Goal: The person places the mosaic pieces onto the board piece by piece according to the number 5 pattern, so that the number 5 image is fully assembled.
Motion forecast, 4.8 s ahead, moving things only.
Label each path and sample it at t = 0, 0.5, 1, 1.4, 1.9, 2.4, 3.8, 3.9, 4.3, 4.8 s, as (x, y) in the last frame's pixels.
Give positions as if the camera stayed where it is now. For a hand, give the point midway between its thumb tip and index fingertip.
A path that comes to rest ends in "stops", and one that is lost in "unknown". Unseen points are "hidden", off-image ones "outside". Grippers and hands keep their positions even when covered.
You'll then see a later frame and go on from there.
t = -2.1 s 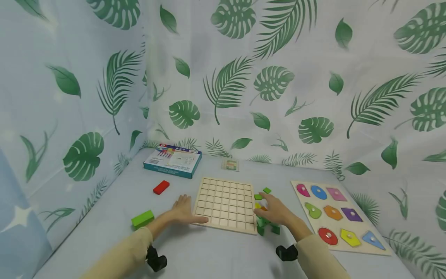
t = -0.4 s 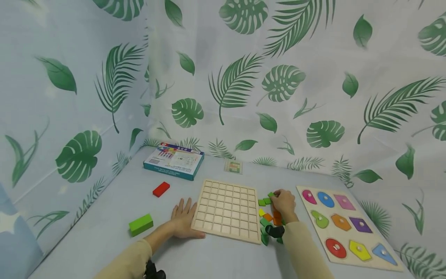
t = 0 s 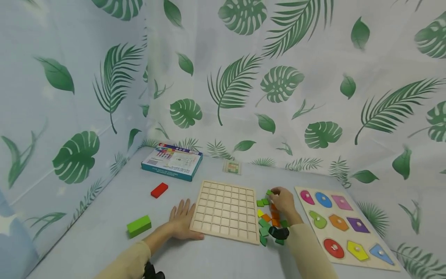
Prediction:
light green square tile: (269, 193) (255, 192) (244, 195) stops
light green square tile: (266, 201) hidden hidden hidden hidden hidden (266, 201) (266, 201) (256, 195) (249, 193)
right hand: (278, 193) (262, 192) (252, 195) (250, 195) (249, 194) (266, 187) (268, 202) (268, 200) (263, 194) (256, 193)

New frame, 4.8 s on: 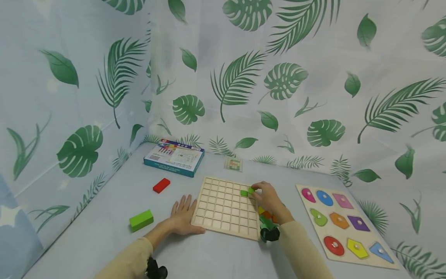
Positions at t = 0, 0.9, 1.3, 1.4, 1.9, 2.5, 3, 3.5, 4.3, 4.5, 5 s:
light green square tile: (251, 191) (238, 190) stops
right hand: (258, 190) (245, 190) (244, 190) (244, 190) (243, 191) (247, 187) (258, 188) (271, 192) (274, 197) (275, 198) (271, 194)

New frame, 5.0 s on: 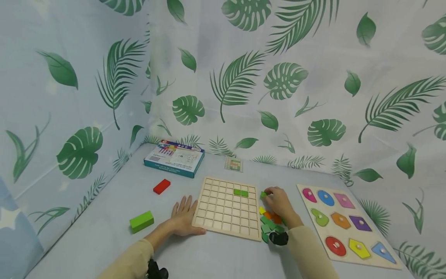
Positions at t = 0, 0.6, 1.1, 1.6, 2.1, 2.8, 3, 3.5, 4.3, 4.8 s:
light green square tile: (263, 195) (250, 190) (241, 189) (231, 189) stops
right hand: (271, 194) (257, 190) (248, 189) (239, 188) (237, 189) (236, 189) (238, 188) (251, 189) (274, 195) (285, 201)

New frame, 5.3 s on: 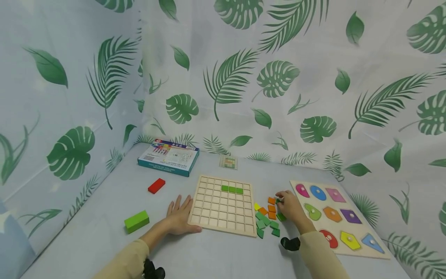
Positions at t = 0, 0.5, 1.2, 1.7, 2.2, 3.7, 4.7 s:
dark green rounded tile: (278, 201) (277, 201) (278, 201) (278, 201) (277, 201) (256, 197) (239, 188)
right hand: (284, 199) (282, 203) (283, 199) (282, 199) (285, 203) (264, 195) (247, 185)

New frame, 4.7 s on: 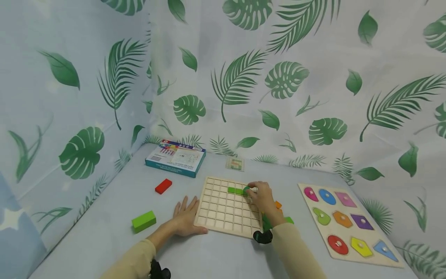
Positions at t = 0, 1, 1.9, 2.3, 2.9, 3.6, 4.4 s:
dark green rounded tile: (246, 190) (225, 189) stops
orange square tile: (278, 205) (278, 205) (278, 205) (278, 205) (278, 205) (275, 203) (253, 191)
right hand: (254, 187) (233, 186) (248, 183) (264, 190) (285, 197) (283, 201) (259, 189)

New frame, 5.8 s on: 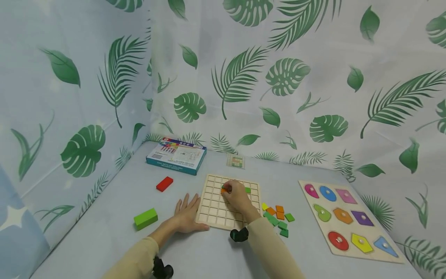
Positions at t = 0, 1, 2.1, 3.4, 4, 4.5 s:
orange square tile: (280, 209) (280, 209) (280, 209) (279, 208) (277, 205) (270, 197)
right hand: (231, 190) (245, 189) (284, 196) (286, 205) (283, 203) (278, 195)

